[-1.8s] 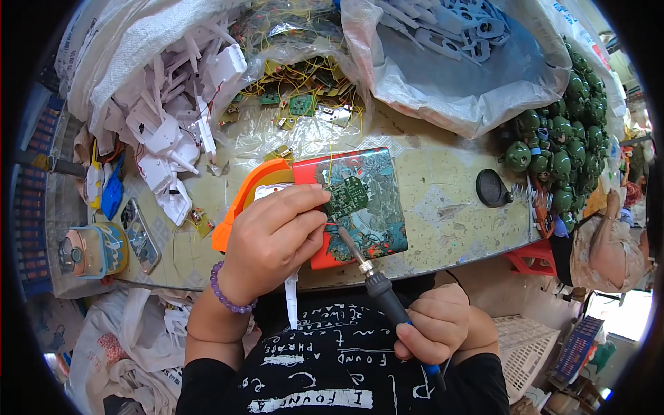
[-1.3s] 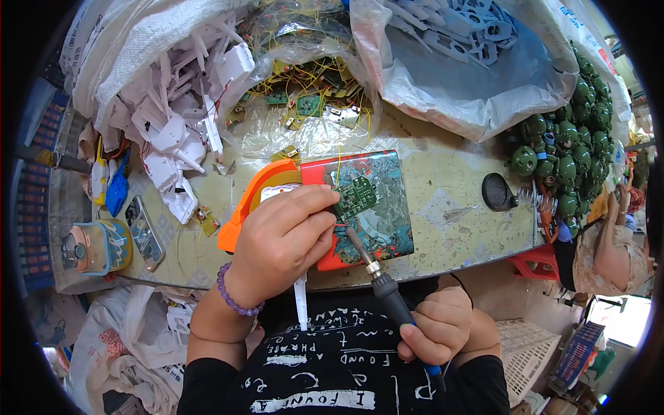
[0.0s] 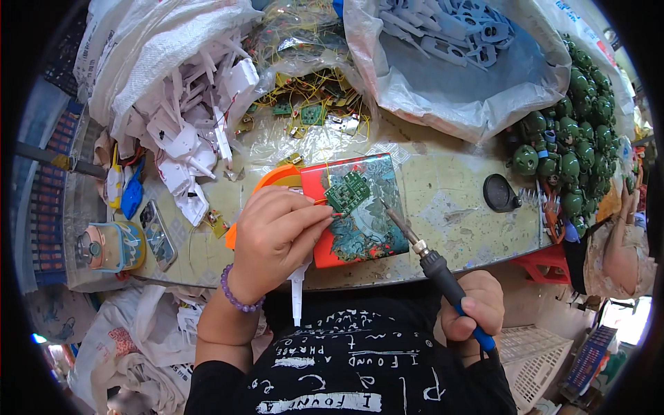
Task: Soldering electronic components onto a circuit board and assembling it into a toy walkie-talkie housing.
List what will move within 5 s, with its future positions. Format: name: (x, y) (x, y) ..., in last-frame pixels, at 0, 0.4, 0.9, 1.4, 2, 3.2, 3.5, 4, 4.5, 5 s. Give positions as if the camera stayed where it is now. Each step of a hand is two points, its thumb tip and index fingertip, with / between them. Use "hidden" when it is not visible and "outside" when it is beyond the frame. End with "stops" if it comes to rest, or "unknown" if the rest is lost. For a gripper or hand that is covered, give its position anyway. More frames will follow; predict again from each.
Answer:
soldering iron with blue and gray handle: (444, 280) (434, 287) (412, 285) (408, 286) (409, 293) (593, 257) (574, 214) (553, 197) stops
left hand: (321, 222)/(323, 213) (328, 218)/(327, 212) (329, 223)/(329, 212) (327, 225)/(330, 215) (328, 223)/(329, 214) (327, 218)/(330, 209) (315, 216)/(318, 209) (325, 221)/(326, 213) (327, 225)/(324, 214) (347, 209)/(345, 163)
right hand: (460, 333)/(467, 303) (433, 329)/(450, 310) (411, 333)/(427, 310) (407, 335)/(421, 314) (401, 338)/(415, 321) (609, 283)/(603, 276) (592, 212)/(588, 210) (474, 143)/(478, 133) (427, 46)/(425, 43) (473, 197)/(473, 186)

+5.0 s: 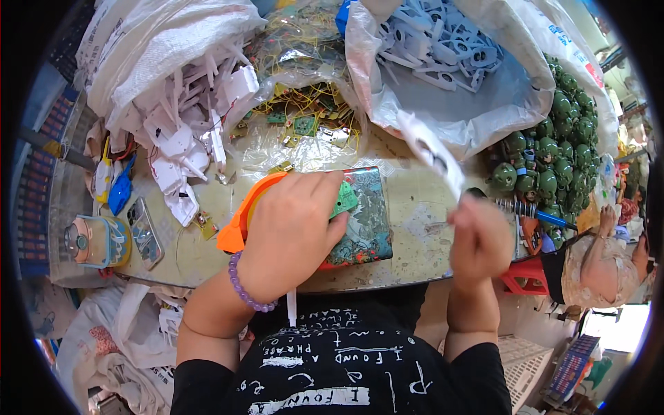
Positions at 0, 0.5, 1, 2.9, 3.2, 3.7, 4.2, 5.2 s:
soldering iron with blue and gray handle: (530, 212) (530, 212) (530, 212) (530, 212) (529, 210) (476, 299) (404, 290) (400, 289)
green circuit board with yellow wires: (341, 199) (263, 195) (248, 206) hidden hidden hidden hidden hidden
white walkie-talkie front housing with speaker: (433, 154) (350, 216) (349, 232) (336, 234) (341, 236) stops
left hand: (336, 217)/(338, 173) (261, 213)/(255, 156) (251, 223)/(237, 167) (308, 230)/(309, 226) (310, 228)/(313, 225) (320, 229)/(320, 231) stops
right hand: (453, 208)/(454, 199) (337, 248)/(328, 202) (288, 212)/(264, 189) (504, 219)/(509, 220) (550, 206)/(548, 206) (503, 336)/(525, 325) (403, 349)/(428, 324) (396, 341)/(416, 322)

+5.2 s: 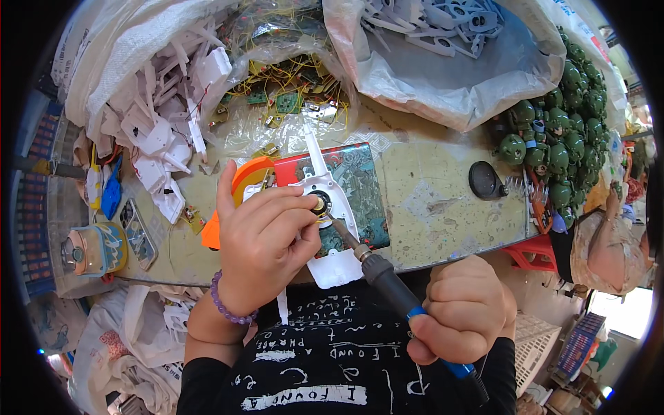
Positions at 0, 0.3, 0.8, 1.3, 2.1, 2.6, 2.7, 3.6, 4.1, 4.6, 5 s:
soldering iron with blue and gray handle: (394, 290) (437, 278) (451, 262) (436, 268) (412, 268) (411, 265) (409, 267) (592, 229) (544, 197) stops
white walkie-talkie back housing: (270, 230) (270, 230) (270, 230) (270, 230) (270, 230) (270, 230) (270, 230) (270, 230) (270, 230) (270, 230) (272, 246)
white walkie-talkie front housing with speaker: (330, 225) (329, 226) (326, 225) (329, 226) (331, 224) (331, 224) (331, 224) (326, 224) (328, 220) (331, 208) (273, 179)
left hand: (306, 221)/(305, 224) (305, 220)/(304, 225) (302, 225)/(307, 213) (309, 226)/(304, 226) (312, 224)/(310, 224) (314, 222)/(312, 221) (314, 222)/(313, 220) (307, 217)/(301, 216) (235, 243)/(227, 228) (226, 218)/(234, 199) (254, 245)/(253, 230)
right hand: (392, 345)/(414, 325) (449, 331)/(469, 307) (477, 318)/(487, 285) (464, 336)/(473, 296) (417, 326)/(441, 300) (412, 327)/(432, 301) (414, 326)/(431, 302) (613, 236)/(603, 240) (539, 207)/(535, 208) (277, 152)/(280, 126) (260, 256)/(243, 238)

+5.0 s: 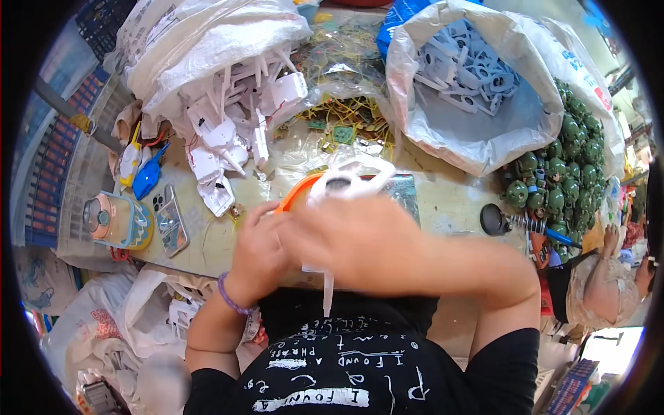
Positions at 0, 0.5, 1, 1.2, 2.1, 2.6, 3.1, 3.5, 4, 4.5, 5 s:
white walkie-talkie back housing: (320, 249) (317, 229) (152, 304) (189, 314) hidden hidden hidden hidden hidden hidden hidden
white walkie-talkie front housing with speaker: (348, 187) (315, 231) (149, 301) (188, 311) hidden hidden hidden hidden hidden hidden hidden
white walkie-talkie back housing: (204, 163) (204, 163) (204, 163) (204, 163) (204, 163) (199, 169) (250, 238) (320, 210) stops
green circuit board with yellow wires: hidden hidden hidden hidden hidden hidden hidden hidden hidden (318, 116) (403, 189)
left hand: (304, 245)/(309, 231) (326, 290)/(339, 294) (182, 303)/(198, 301) (178, 316)/(188, 315) (193, 134)/(191, 136) (167, 147)/(169, 146) (227, 177)/(233, 174) (335, 154)/(343, 148) (312, 144)/(307, 142) (281, 137)/(281, 131) (349, 228)/(346, 208)
right hand: (321, 249)/(310, 231) (335, 328)/(337, 297) (395, 322)/(384, 292) (392, 311)/(384, 287) (406, 293)/(405, 276) (399, 287)/(398, 272) unknown

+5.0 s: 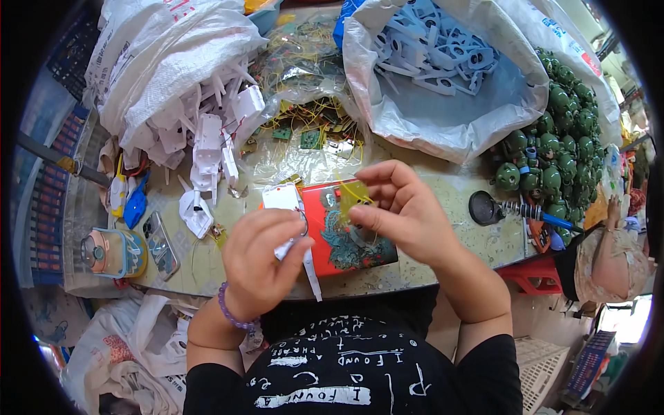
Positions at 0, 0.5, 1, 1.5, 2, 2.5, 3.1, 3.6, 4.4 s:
green circuit board with yellow wires: (355, 200) (329, 220) (317, 206) (361, 196) (332, 201) (333, 209) (333, 209) (333, 209) (339, 209)
left hand: (312, 243)/(303, 224) (307, 238)/(305, 218) (313, 229)/(307, 202) (302, 225)/(296, 208) (306, 231)/(309, 216) (313, 233)/(312, 222) (314, 233)/(314, 224) (313, 243)/(313, 234) (315, 242)/(313, 236)
right hand: (350, 214)/(349, 174) (343, 219)/(326, 201) (351, 203)/(350, 178) (373, 224)/(384, 194) (350, 205)/(343, 189) (342, 237)/(339, 220) (326, 263)/(328, 249) (334, 240)/(337, 227) (357, 226)/(345, 199)

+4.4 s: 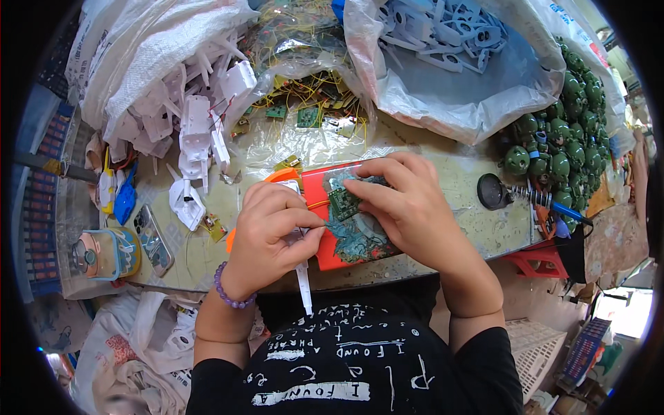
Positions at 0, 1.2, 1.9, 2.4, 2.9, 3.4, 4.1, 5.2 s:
soldering iron with blue and gray handle: (545, 200) (565, 265) (401, 299) (395, 296) (399, 302) (415, 295) (434, 281) (427, 290)
white walkie-talkie back housing: (287, 226) (289, 225) (289, 225) (289, 225) (289, 225) (289, 225) (292, 242) (293, 256)
green circuit board with yellow wires: (345, 198) (350, 202) (351, 202) (351, 201) (351, 201) (352, 203) (360, 199) (358, 200)
left hand: (318, 232)/(315, 225) (322, 228)/(319, 223) (326, 229)/(322, 224) (325, 231)/(322, 227) (326, 231)/(322, 224) (315, 235)/(320, 221) (318, 226)/(324, 215) (336, 226)/(333, 224)
right hand: (363, 213)/(350, 184) (562, 287)/(565, 286) (392, 335)/(415, 324) (384, 332)/(408, 322) (390, 335)/(414, 328) (405, 333)/(432, 323) (423, 318)/(454, 306) (420, 327)/(450, 309)

